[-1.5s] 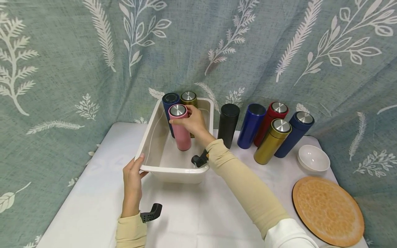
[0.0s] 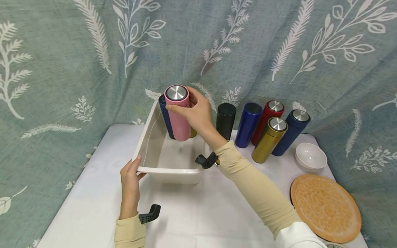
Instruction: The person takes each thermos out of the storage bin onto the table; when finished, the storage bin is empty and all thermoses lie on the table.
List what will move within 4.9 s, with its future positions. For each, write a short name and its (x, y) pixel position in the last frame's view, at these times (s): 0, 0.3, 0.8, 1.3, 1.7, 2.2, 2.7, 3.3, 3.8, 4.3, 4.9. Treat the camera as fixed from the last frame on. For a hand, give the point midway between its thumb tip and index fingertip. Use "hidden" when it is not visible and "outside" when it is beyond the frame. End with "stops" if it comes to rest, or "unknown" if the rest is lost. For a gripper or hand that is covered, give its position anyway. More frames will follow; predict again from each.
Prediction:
pink thermos: (179, 115) (180, 110) (191, 106) (209, 109) (221, 112) (241, 120) (254, 129) (251, 145) (248, 148) stops
right hand: (166, 97) (168, 94) (181, 87) (200, 88) (214, 94) (236, 101) (247, 112) (246, 130) (241, 133) (243, 134) (246, 134)

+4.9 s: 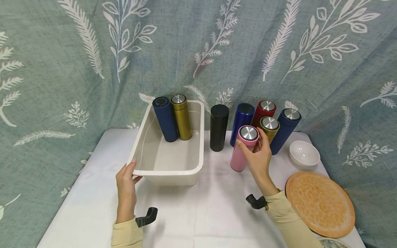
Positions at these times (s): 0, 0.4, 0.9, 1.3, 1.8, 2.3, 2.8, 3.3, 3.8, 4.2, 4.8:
right hand: (239, 134) (241, 133) (234, 123) (212, 114) (194, 105) (182, 106) (180, 103) (175, 96) (174, 92) (174, 94) (173, 100)

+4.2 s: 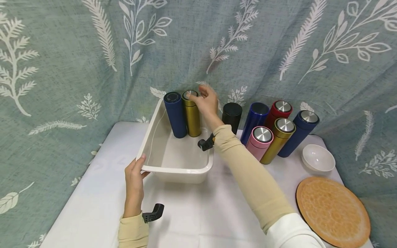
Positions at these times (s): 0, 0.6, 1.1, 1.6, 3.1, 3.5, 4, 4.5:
gold thermos: (192, 114) (192, 114) (192, 114) (192, 114) (194, 110) (194, 107) (196, 102) (200, 98)
right hand: (186, 90) (185, 96) (183, 98) (182, 100) (185, 93) (185, 89) (187, 84) (189, 79)

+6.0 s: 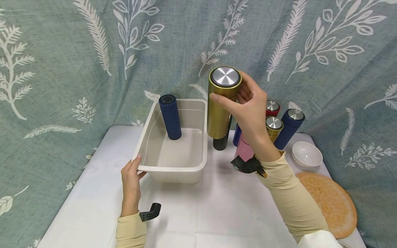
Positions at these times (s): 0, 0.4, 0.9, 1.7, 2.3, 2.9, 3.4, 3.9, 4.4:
gold thermos: (221, 104) (230, 114) (235, 129) (228, 150) (225, 150) (222, 149) (223, 148) (222, 148) (221, 146)
right hand: (214, 85) (225, 95) (231, 113) (223, 134) (217, 137) (214, 138) (215, 137) stops

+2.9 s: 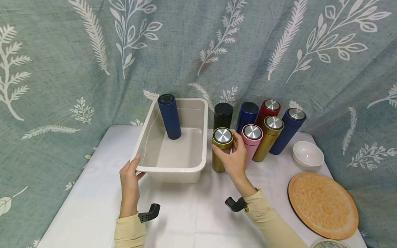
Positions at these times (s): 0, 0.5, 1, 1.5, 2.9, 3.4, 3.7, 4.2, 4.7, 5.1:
gold thermos: (221, 150) (223, 149) (221, 149) (220, 147) (212, 147) stops
right hand: (213, 138) (214, 137) (214, 136) (213, 134) (216, 121) (212, 112) (205, 106) (196, 104) (185, 101) (183, 99)

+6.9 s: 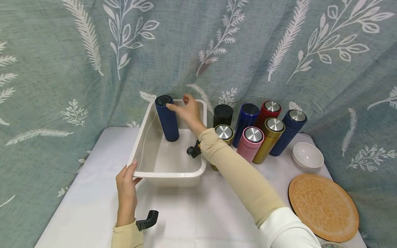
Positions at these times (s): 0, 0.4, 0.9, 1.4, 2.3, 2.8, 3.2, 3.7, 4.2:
right hand: (170, 99) (167, 99) (164, 100) (159, 104) (160, 105) (161, 107) (159, 108) (154, 106) (154, 104)

